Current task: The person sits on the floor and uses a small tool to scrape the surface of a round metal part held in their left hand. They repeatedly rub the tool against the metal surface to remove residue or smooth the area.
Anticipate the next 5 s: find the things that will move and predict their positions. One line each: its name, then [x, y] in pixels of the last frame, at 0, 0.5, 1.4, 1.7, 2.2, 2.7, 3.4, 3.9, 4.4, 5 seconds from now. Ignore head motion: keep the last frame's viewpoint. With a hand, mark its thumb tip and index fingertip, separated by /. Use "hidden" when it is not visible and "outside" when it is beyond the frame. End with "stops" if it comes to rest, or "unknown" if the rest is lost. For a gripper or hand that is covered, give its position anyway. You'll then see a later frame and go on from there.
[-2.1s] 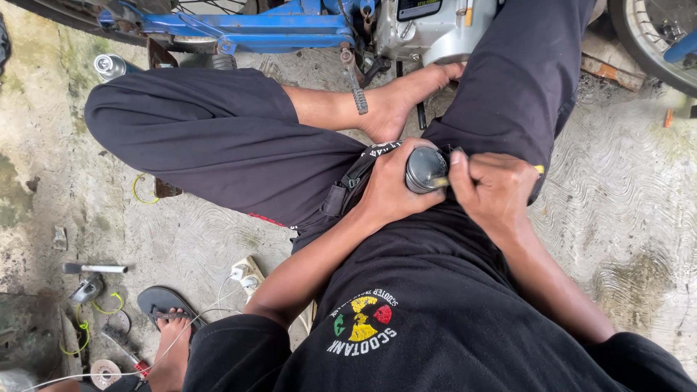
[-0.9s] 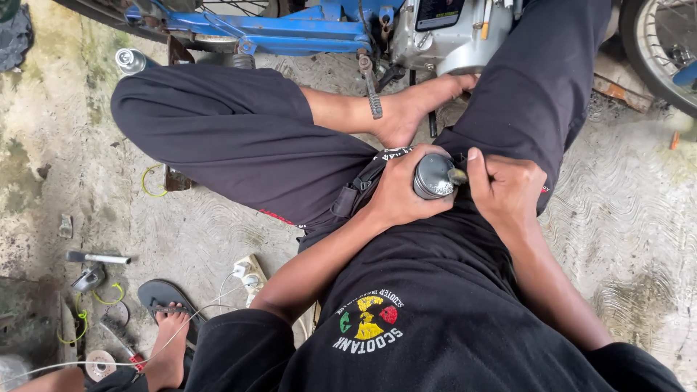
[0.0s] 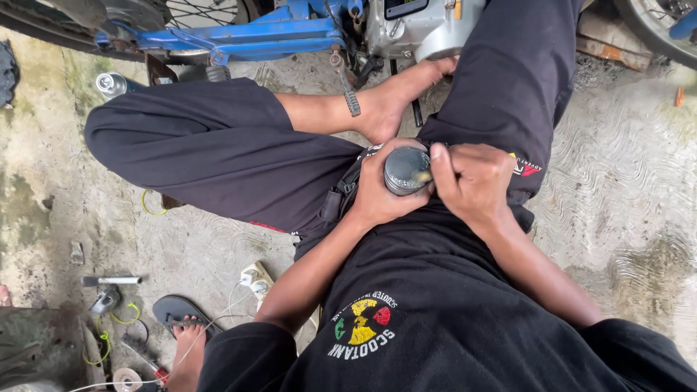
round metal piston: [406, 170] [407, 168] [406, 165] [405, 165] [403, 162] [400, 160] [395, 157] [399, 159] [405, 160] [416, 171]
yellow-handled scraping tool: [425, 176] [427, 175] [427, 163] [433, 164] [431, 158] [430, 154] [428, 153] [431, 154] [435, 145] [446, 166]
left hand: [431, 185]/[424, 147] [429, 183]/[424, 145] [429, 177]/[421, 142] [428, 175]/[419, 142] [434, 174]/[416, 139] [438, 180]/[404, 132] [430, 171]/[398, 128] [434, 176]/[399, 130] [441, 184]/[409, 134] [442, 184]/[426, 145]
right hand: [435, 142]/[461, 188] [441, 140]/[463, 187] [447, 129]/[459, 181] [454, 133]/[467, 183] [452, 128]/[464, 180] [447, 127]/[460, 178] [448, 129]/[459, 178] [449, 131]/[462, 180] [454, 119]/[461, 172] [466, 141]/[485, 188]

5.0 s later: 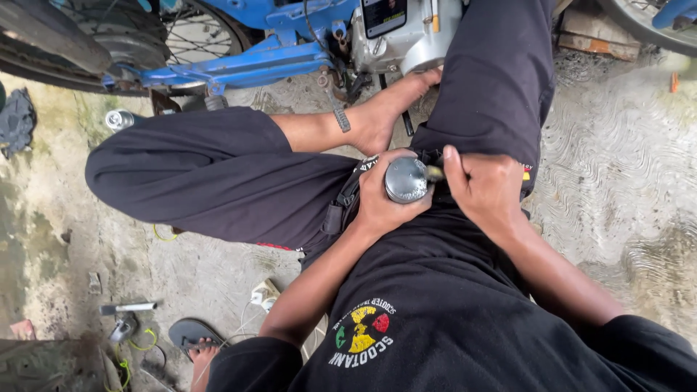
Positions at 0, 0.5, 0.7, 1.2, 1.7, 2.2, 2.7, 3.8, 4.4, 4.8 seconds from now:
round metal piston: [406, 180] [415, 179] [418, 182] [424, 185] [433, 190] [433, 185] [417, 184] [430, 193] [423, 201] [421, 200]
yellow-handled scraping tool: [436, 173] [438, 180] [441, 194] [449, 193] [453, 199] [454, 187] [445, 182] [451, 178] [446, 194] [448, 199]
left hand: [433, 191]/[413, 154] [436, 192]/[422, 157] [437, 195]/[425, 157] [443, 198]/[428, 163] [454, 205]/[438, 167] [454, 198]/[439, 162] [441, 194]/[425, 161] [453, 212]/[440, 174] [444, 222]/[439, 186] [440, 220]/[440, 181]
right hand: [451, 148]/[475, 191] [450, 156]/[479, 195] [452, 170]/[482, 203] [463, 168]/[493, 206] [463, 173]/[497, 208] [467, 165]/[498, 205] [454, 160]/[489, 196] [464, 146]/[499, 185] [447, 165]/[487, 193] [444, 164]/[486, 192]

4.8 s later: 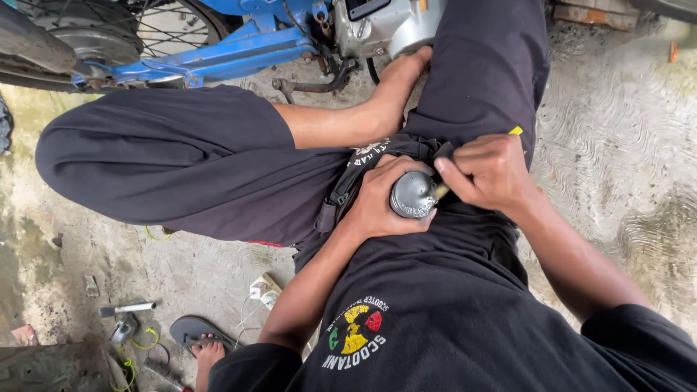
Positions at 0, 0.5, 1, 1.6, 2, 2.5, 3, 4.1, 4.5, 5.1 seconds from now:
yellow-handled scraping tool: [441, 192] [438, 203] [447, 192] [419, 76] [448, 174] [445, 180] [441, 174] [427, 207] [432, 186] [435, 198]
left hand: [434, 213]/[432, 173] [443, 212]/[440, 169] [440, 207]/[439, 173] [442, 196]/[426, 164] [449, 204]/[424, 164] [443, 207]/[430, 166] [440, 212]/[432, 170] [432, 197]/[429, 169] [434, 206]/[430, 173] [437, 209]/[432, 173]
right hand: [436, 155]/[481, 182] [434, 166]/[474, 191] [446, 153]/[481, 186] [430, 47]/[444, 103] [451, 147]/[494, 180] [450, 151]/[492, 184] [447, 140]/[485, 177] [424, 170]/[471, 202] [436, 155]/[478, 186] [436, 161]/[479, 192]

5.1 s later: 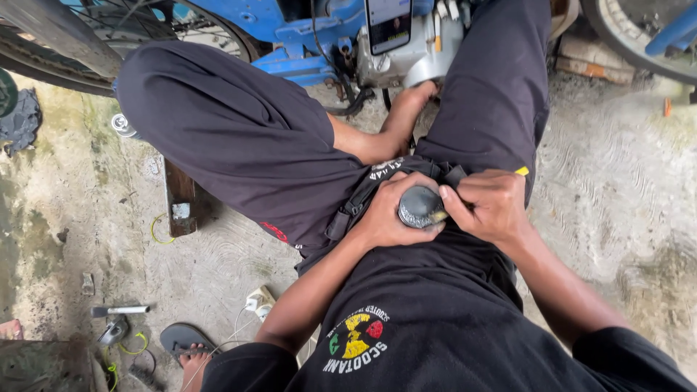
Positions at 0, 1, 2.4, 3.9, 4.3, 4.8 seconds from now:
yellow-handled scraping tool: [439, 217] [445, 207] [437, 209] [444, 215] [452, 200] [451, 200]
left hand: [440, 228]/[438, 193] [443, 221]/[439, 188] [444, 213]/[440, 179] [447, 221]/[446, 186] stops
right hand: [442, 182]/[480, 214] [450, 180]/[483, 209] [444, 175]/[475, 209] [456, 182]/[479, 215] [462, 168]/[486, 201] [463, 168]/[487, 202]

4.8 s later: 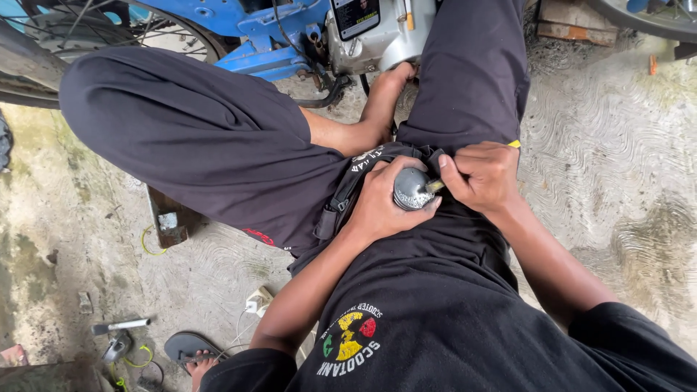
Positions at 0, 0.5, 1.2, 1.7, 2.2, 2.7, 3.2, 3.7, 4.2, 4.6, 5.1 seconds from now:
yellow-handled scraping tool: [435, 186] [436, 187] [425, 196] [416, 209] [427, 194] [430, 191] [420, 210] [433, 185] [426, 195] [432, 197] [425, 200]
right hand: [443, 152]/[472, 185] [444, 155]/[473, 184] [431, 163]/[462, 192] [418, 173]/[451, 201] [434, 162]/[464, 189] [441, 159]/[467, 189] [425, 172]/[454, 202] [442, 151]/[466, 184] [435, 159]/[461, 192] [439, 163]/[467, 194] [433, 166]/[462, 195]

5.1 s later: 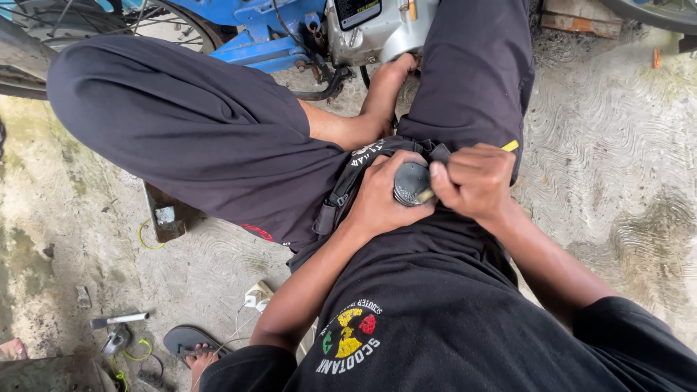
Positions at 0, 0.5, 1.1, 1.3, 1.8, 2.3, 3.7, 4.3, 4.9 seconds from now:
round metal piston: [412, 184] [412, 184] [413, 185] [412, 190] [414, 197] [414, 198] [412, 196] [411, 188] [409, 187]
yellow-handled scraping tool: [426, 196] [432, 185] [436, 183] [435, 198] [436, 202] [437, 192] [438, 200] [426, 198] [413, 202]
left hand: [435, 200]/[426, 163] [436, 203]/[425, 164] [436, 204]/[425, 166] [434, 211]/[428, 171] [433, 216]/[432, 184] [431, 215]/[429, 185] [431, 217]/[429, 181] [433, 207]/[428, 170] [433, 207]/[425, 167]
right hand: [435, 162]/[464, 191] [441, 155]/[466, 185] [446, 149]/[467, 182] [440, 159]/[468, 189] [436, 168]/[467, 190] [442, 157]/[468, 179] [439, 166]/[468, 187] [439, 166]/[466, 198] [423, 172]/[457, 205]

